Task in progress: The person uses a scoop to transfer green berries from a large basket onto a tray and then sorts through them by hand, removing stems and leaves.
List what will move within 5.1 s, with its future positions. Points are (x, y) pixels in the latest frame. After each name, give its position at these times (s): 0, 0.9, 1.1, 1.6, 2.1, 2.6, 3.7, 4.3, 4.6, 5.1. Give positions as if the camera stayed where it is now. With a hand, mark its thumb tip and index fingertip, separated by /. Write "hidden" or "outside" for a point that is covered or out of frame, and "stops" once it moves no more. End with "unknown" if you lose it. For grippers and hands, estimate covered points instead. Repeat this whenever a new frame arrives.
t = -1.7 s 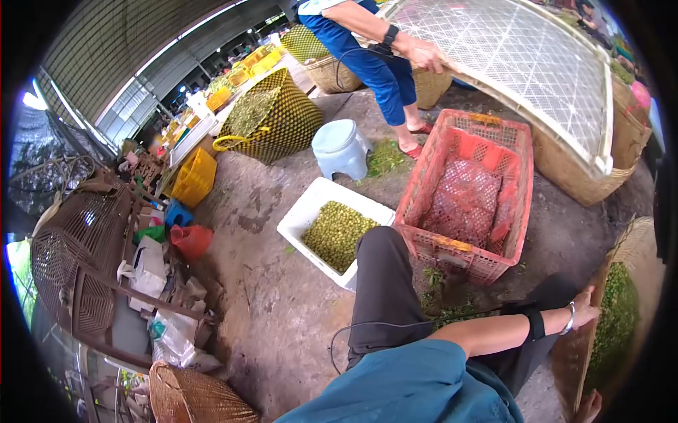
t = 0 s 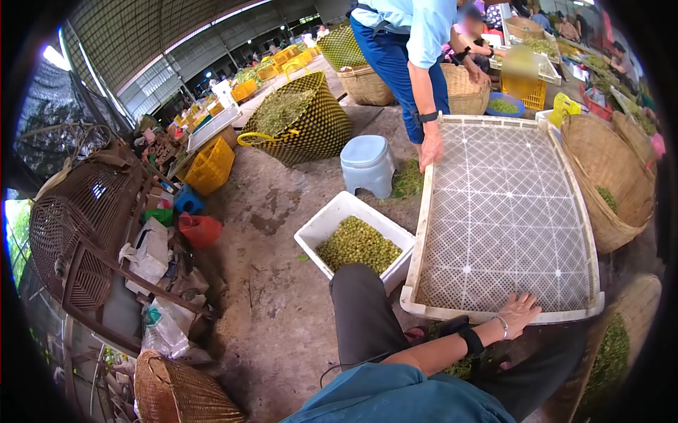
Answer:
lime green plastic scoop: hidden hidden (453, 69) (453, 69) (453, 69) (512, 261) (516, 234) (519, 231) (519, 232) (513, 243)
large wicker basket of green berries: (612, 354) (615, 341) (614, 342) (614, 344) (616, 345) (617, 347) (600, 360) (613, 361) (610, 351) (608, 351)
white perforated plastic tray: (506, 211) (501, 213) (500, 213) (501, 213) (507, 245) stops
small green folding stool: hidden hidden hidden hidden hidden hidden (487, 346) (487, 346) (487, 346) (419, 414)
left hand: (518, 333)/(536, 308) (525, 330)/(532, 313) (524, 331)/(533, 312) (522, 334)/(534, 312) (544, 287)/(547, 274) (485, 259)/(473, 246) (507, 289)/(499, 279) (493, 261)/(496, 278) (492, 266)/(498, 279) (433, 387)/(425, 384)

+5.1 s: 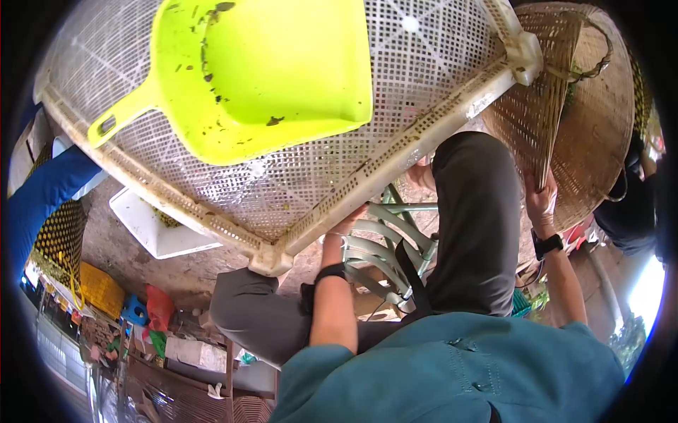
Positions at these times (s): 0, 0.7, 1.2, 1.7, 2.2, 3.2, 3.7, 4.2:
lime green plastic scoop: (260, 74) (260, 74) (260, 74) (260, 74) (259, 135) hidden hidden hidden
large wicker basket of green berries: (567, 111) (572, 130) (572, 111) (568, 119) (619, 129) stops
left hand: (366, 217)/(357, 211) (338, 247)/(339, 267) (348, 246)/(331, 245) (312, 163)/(332, 190) (243, 202)/(206, 187) unknown
right hand: (529, 171)/(531, 164) (529, 179)/(533, 176) (529, 186)/(532, 176) (529, 191)/(537, 169) (602, 197)/(613, 160) unknown

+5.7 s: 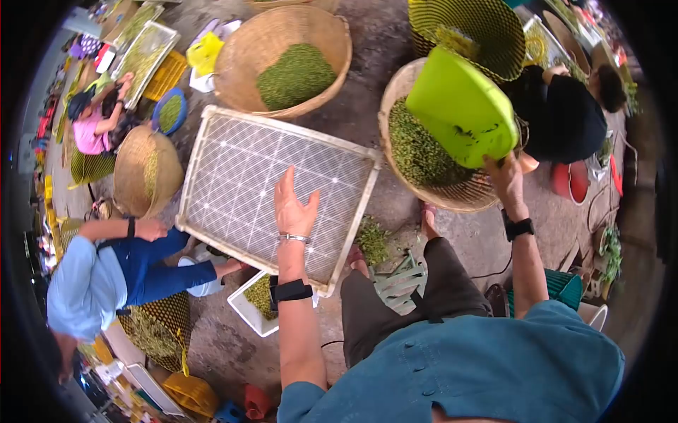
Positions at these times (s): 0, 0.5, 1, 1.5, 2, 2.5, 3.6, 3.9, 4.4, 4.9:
lime green plastic scoop: (462, 106) (490, 153) (474, 161) (452, 158) (456, 158) (454, 160) (451, 163) (452, 165) (447, 140) (466, 133)
left hand: (315, 193)/(292, 165) (436, 137)/(420, 119) (424, 109)/(405, 100) (428, 103)/(413, 94) (453, 163)/(445, 153) (454, 121)/(444, 108) (436, 135)/(418, 130) (457, 152)/(444, 147) (462, 162)/(462, 147) (480, 129)/(478, 123)
right hand: (487, 155)/(492, 143) (494, 178)/(496, 179) (475, 181)/(472, 188) (453, 176)/(449, 181) (457, 172)/(453, 178) (455, 174)/(452, 180) (453, 180)/(452, 183) (456, 177)/(453, 179) (457, 166)/(454, 162) (482, 163)/(478, 160)

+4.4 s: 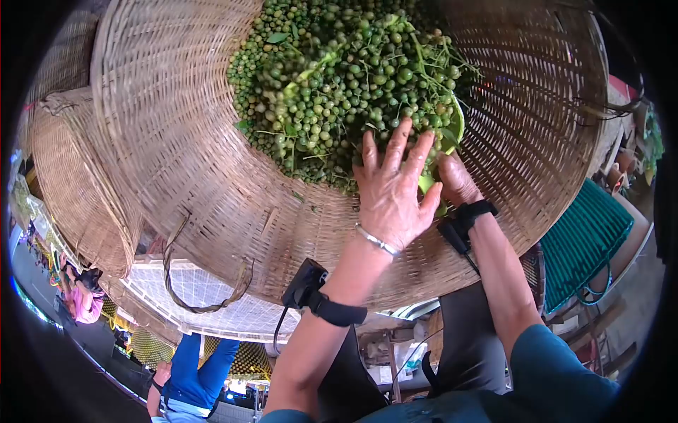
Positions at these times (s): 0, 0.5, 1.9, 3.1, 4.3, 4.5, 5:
lime green plastic scoop: (376, 100) (420, 114) (245, 366) (453, 200) (404, 106) (403, 103) (390, 105)
left hand: (435, 187)/(427, 135) (442, 403)/(428, 401) (230, 373)/(231, 360) (331, 389)/(314, 359) (336, 31)/(301, 23) (392, 75)/(358, 55) (302, 72)/(265, 64)
right hand: (427, 157)/(418, 132) (496, 204)/(483, 166) (255, 377)/(260, 372) (493, 278)/(485, 258) (442, 129)/(438, 117) (423, 113)/(416, 109) (420, 119)/(420, 123)

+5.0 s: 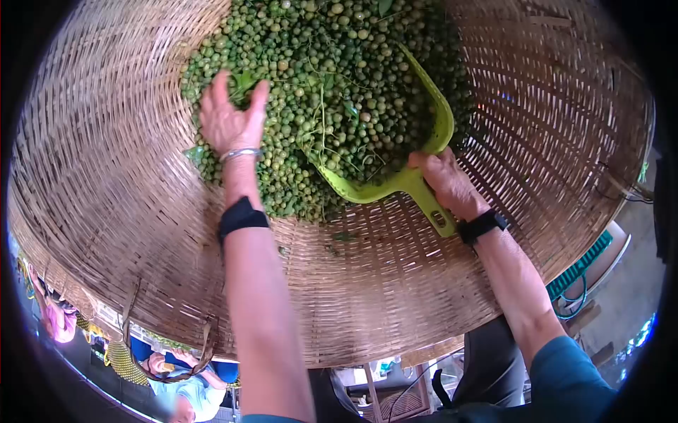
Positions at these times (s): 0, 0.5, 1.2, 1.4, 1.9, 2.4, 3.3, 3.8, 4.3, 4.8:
lime green plastic scoop: (381, 135) (403, 135) (341, 121) (354, 126) (480, 132) (236, 319) (262, 326) (340, 267) (392, 167) (392, 167)
left hand: (269, 84)/(223, 72) (263, 134)/(215, 130) (446, 261)/(444, 214) outside outside (257, 414)/(267, 415) (268, 411)/(277, 415) (287, 420)/outside (323, 414)/(325, 416) outside
right hand: (420, 160)/(415, 158) (439, 162)/(435, 157) (464, 223)/(425, 184) (483, 257)/(468, 210) (553, 325)/(548, 309) outside (254, 418)/(254, 409) outside outside/(342, 413) outside

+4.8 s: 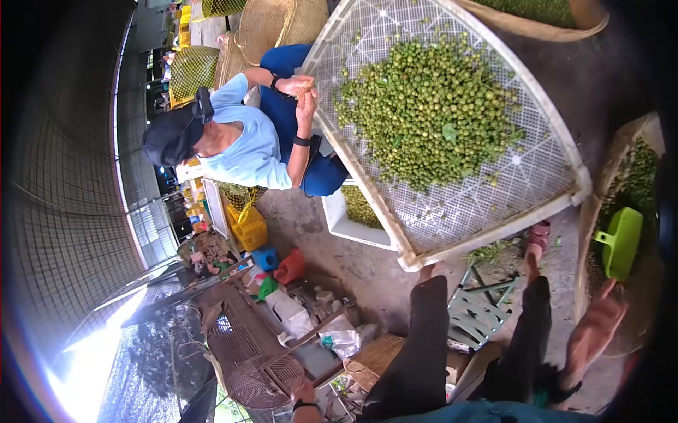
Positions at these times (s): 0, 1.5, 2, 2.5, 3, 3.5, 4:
left hand: (301, 374)/(302, 376) (460, 251)/(467, 245) (475, 298)/(478, 297) (441, 369)/(452, 371) (449, 289)/(451, 252) (450, 188)/(431, 163) (445, 216)/(445, 213)
right hand: (618, 305)/(608, 276) (517, 215)/(504, 204) outside outside (454, 268)/(457, 255) (467, 184)/(462, 170) (483, 187)/(483, 182)

